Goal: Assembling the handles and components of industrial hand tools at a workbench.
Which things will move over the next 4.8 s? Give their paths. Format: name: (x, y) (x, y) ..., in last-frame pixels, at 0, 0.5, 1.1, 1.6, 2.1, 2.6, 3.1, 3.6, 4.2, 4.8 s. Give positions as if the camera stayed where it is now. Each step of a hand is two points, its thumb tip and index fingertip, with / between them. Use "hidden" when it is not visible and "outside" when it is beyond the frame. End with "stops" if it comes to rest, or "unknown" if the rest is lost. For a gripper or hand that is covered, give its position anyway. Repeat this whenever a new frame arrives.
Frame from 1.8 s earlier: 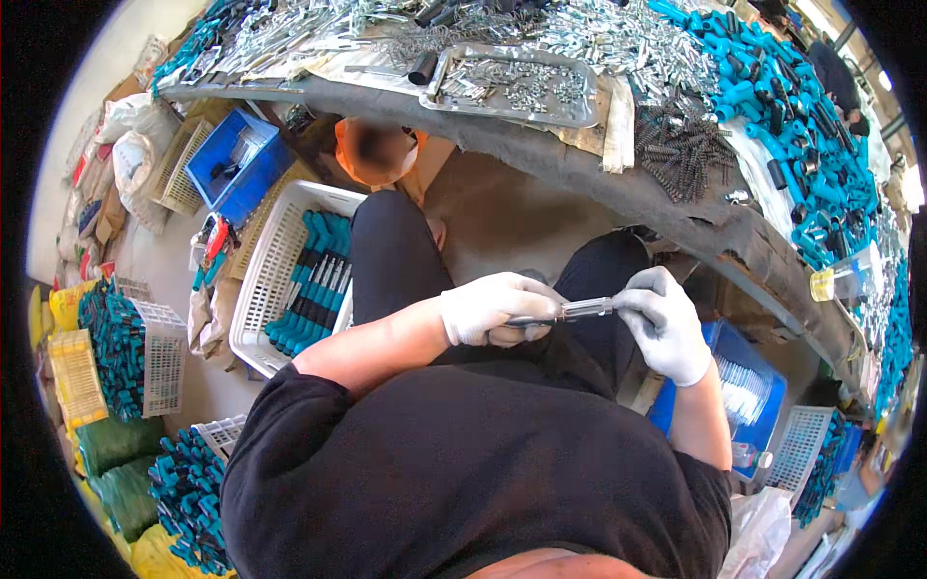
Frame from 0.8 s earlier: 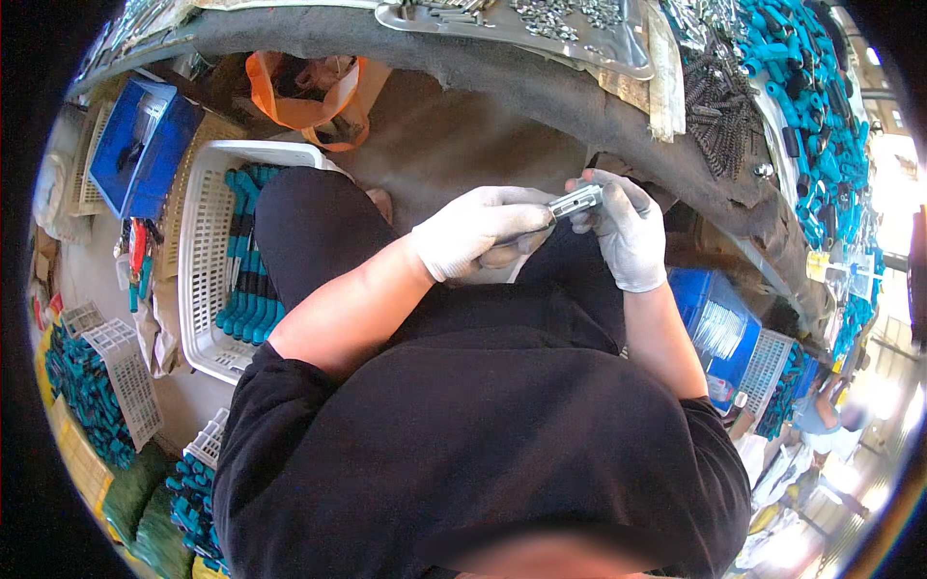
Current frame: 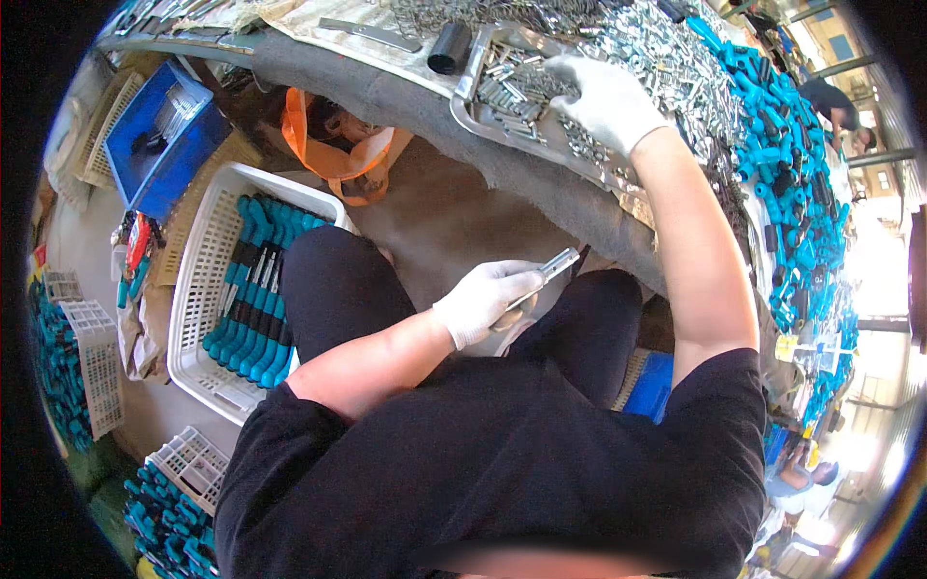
left hand: (540, 277)/(545, 289) (536, 274)/(546, 277) stops
right hand: (558, 92)/(555, 58) (572, 72)/(582, 53) (562, 52)/(573, 37) (557, 59)/(566, 53) (575, 42)/(577, 31) (559, 58)/(562, 41) (547, 68)/(553, 45) (547, 65)/(550, 44) (539, 75)/(547, 57) (577, 50)/(572, 45)

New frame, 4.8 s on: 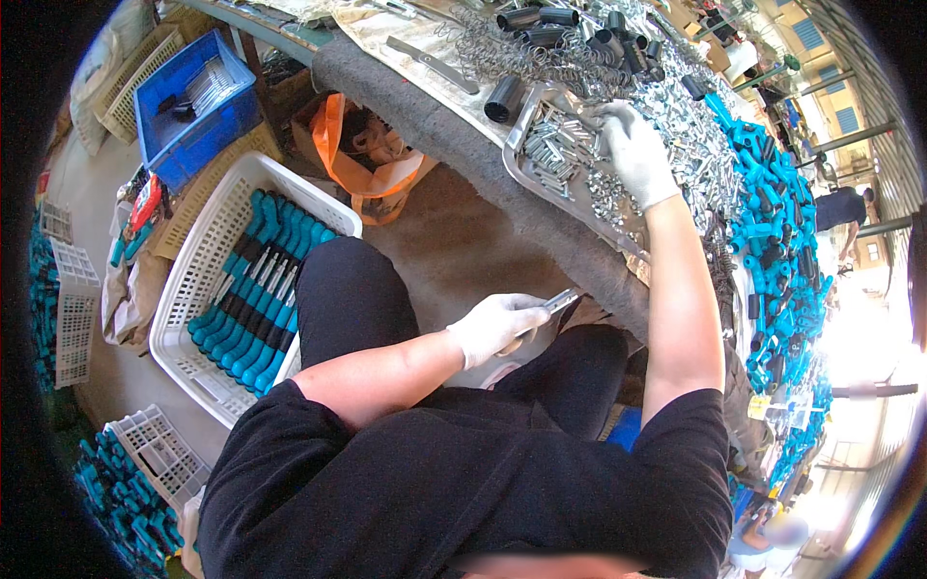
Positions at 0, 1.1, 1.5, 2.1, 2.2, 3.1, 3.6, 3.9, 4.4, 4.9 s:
tangled bunch of wire springs: (594, 127) (550, 372) (551, 371) (566, 374) (558, 376) (586, 368) (621, 354) (607, 360) (606, 144) hidden
thin wire coil spring: hidden hidden hidden hidden hidden (550, 343) (557, 339) (559, 360) (560, 355) (552, 357)
left hand: (546, 315)/(549, 318) (537, 344)/(542, 310) (534, 343)/(541, 317) (532, 348)/(543, 315) (535, 352)/(547, 322) (529, 333)/(542, 307) (533, 333)/(543, 309) (531, 338)/(538, 321) (534, 337)/(545, 319) (538, 345)/(543, 326)
right hand: (609, 120)/(604, 114) (557, 361)/(533, 359) (557, 358)/(530, 361) (575, 351)/(556, 352) (564, 355)/(545, 355) (604, 360)/(586, 346) (595, 360)/(605, 341) (588, 365)/(596, 355) (595, 145)/(609, 132) (558, 377)/(556, 360)

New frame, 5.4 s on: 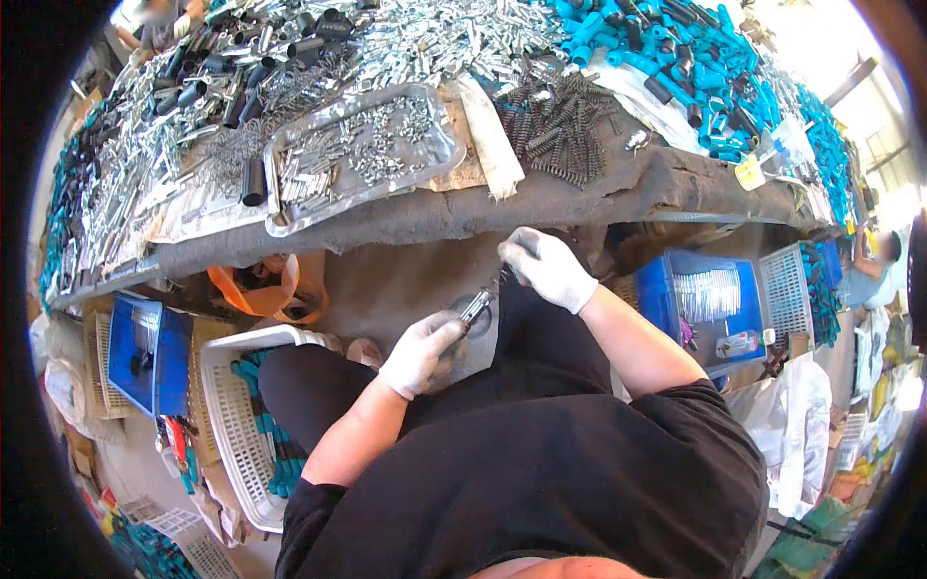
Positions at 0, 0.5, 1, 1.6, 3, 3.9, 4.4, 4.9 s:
silver metal tool mechanism: (466, 317) (467, 317) (467, 299) (460, 299) (459, 344) stops
thin wire coil spring: (500, 281) (495, 280) (492, 270) (483, 258) hidden hidden hidden hidden
teal plastic handle: hidden hidden hidden (705, 154) (493, 303) (494, 304) (496, 306) (490, 315)
left hand: (458, 324)/(470, 328) (458, 320)/(468, 333) (460, 302)/(464, 316) (448, 297)/(462, 305) (460, 313)/(466, 348) (458, 314)/(469, 349) (460, 314)/(472, 337) (459, 312)/(474, 330)
right hand: (502, 250)/(508, 262) (505, 261)/(511, 253) (592, 74)/(593, 69) (706, 145)/(714, 131) (487, 259)/(507, 275) (496, 255)/(508, 269) (496, 259)/(512, 276) (493, 270)/(505, 282)

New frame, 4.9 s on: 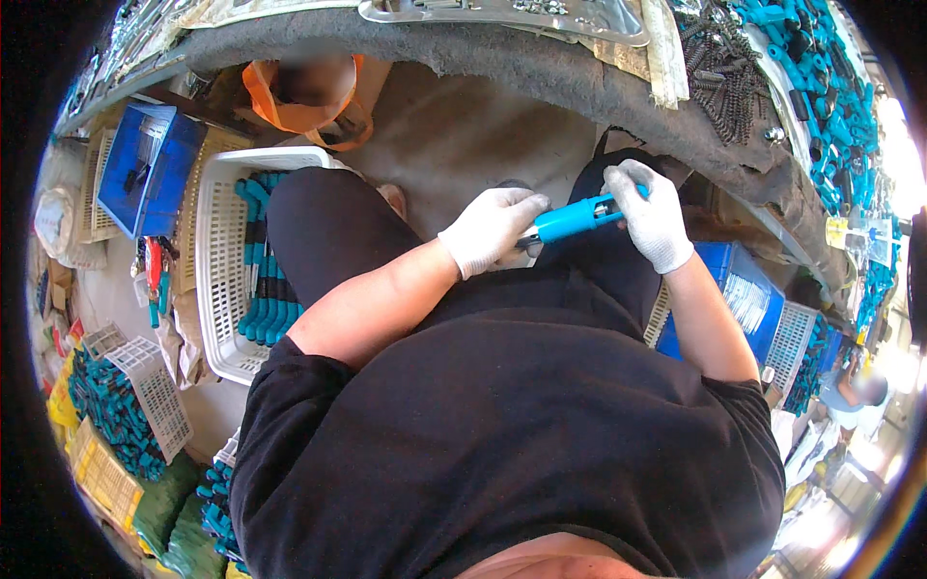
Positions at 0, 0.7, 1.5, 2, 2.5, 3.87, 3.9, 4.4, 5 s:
silver metal tool mechanism: (527, 236) hidden hidden hidden hidden hidden hidden hidden (485, 220)
teal plastic handle: (578, 217) (545, 227) (526, 142) (526, 138) (531, 147) (524, 153) (526, 153) (539, 154) (554, 127)
small metal pin: hidden hidden hidden outside (541, 136) (530, 149) (531, 150) hidden hidden
left hand: (545, 199)/(550, 226) (550, 212)/(557, 227) (520, 154)/(536, 155) (520, 156)/(533, 160) (527, 165)/(544, 153) (521, 168)/(536, 174) (521, 168)/(535, 175) (532, 183)/(537, 171) (508, 162)/(550, 201)
right hand: (607, 172)/(607, 191) (567, 169)/(564, 174) outside outside (554, 148)/(554, 141) (542, 159)/(543, 152) (540, 161)/(541, 155) (543, 167)/(558, 109) (555, 137)/(572, 62)

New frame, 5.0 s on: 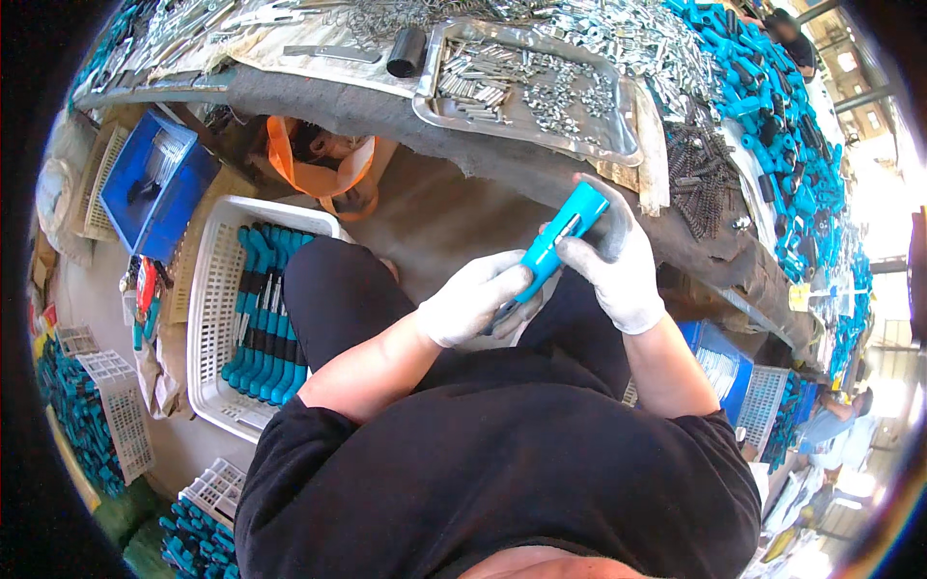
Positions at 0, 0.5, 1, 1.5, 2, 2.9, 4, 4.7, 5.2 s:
silver metal tool mechanism: (500, 310) (511, 287) (509, 303) (498, 302) (494, 302) (497, 305) hidden hidden (493, 310)
teal plastic handle: (562, 236) (572, 226) (566, 239) (529, 221) (539, 224) (536, 229) (545, 237) (538, 235) (533, 231)
small silver screw: hidden hidden hidden hidden hidden (548, 94) (546, 255) hidden hidden
left hand: (529, 266)/(552, 296) (519, 245)/(542, 279) (527, 253)/(541, 283) (515, 238)/(531, 243) (529, 247)/(537, 248) (530, 258)/(535, 250) (536, 270)/(531, 248) (530, 258)/(539, 228) (524, 249)/(537, 228)
right hand: (562, 244)/(579, 178) (578, 231)/(600, 160) (573, 241)/(589, 175) (612, 62)/(605, 48) (574, 61)/(571, 55) (552, 92)/(556, 87) (546, 253)/(558, 206) (578, 107)/(576, 99) (538, 92)/(537, 87)

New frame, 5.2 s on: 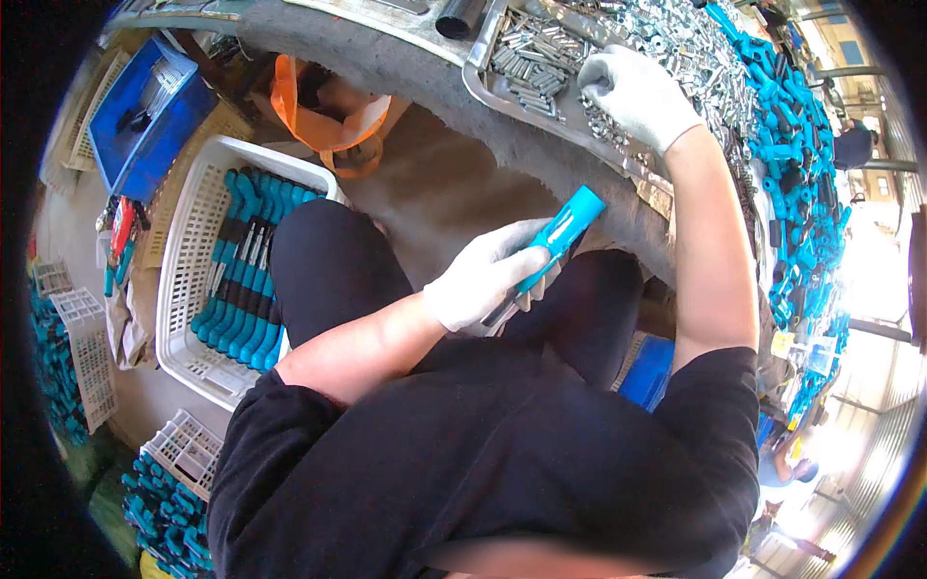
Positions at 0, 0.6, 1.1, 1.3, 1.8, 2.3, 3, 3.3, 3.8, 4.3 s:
silver metal tool mechanism: (501, 311) (502, 310) (499, 319) (498, 314) (497, 291) (516, 281) hidden hidden hidden hidden
teal plastic handle: (559, 236) (554, 240) (551, 251) (550, 249) (518, 217) (505, 210) (537, 221) (547, 238) (553, 234) (545, 236)
small silver screw: (584, 93) (556, 251) hidden hidden hidden hidden hidden hidden hidden hidden
black plastic sleeve: hidden hidden hidden hidden hidden hidden outside outside outside (701, 230)
left hand: (549, 256)/(561, 232) (544, 253)/(559, 228) (544, 271)/(562, 250) (547, 271)/(559, 244) (530, 236)/(536, 219) (515, 221)/(517, 203) (544, 240)/(542, 239) (555, 258)/(550, 249) (559, 256)/(555, 246) (547, 259)/(547, 254)
right hand: (591, 88)/(590, 82) (564, 260)/(567, 253) (553, 263)/(576, 255) (553, 261)/(569, 251) (489, 300)/(476, 287) (505, 295)/(503, 293) (548, 2)/outside outside outside (704, 237)/(736, 200)

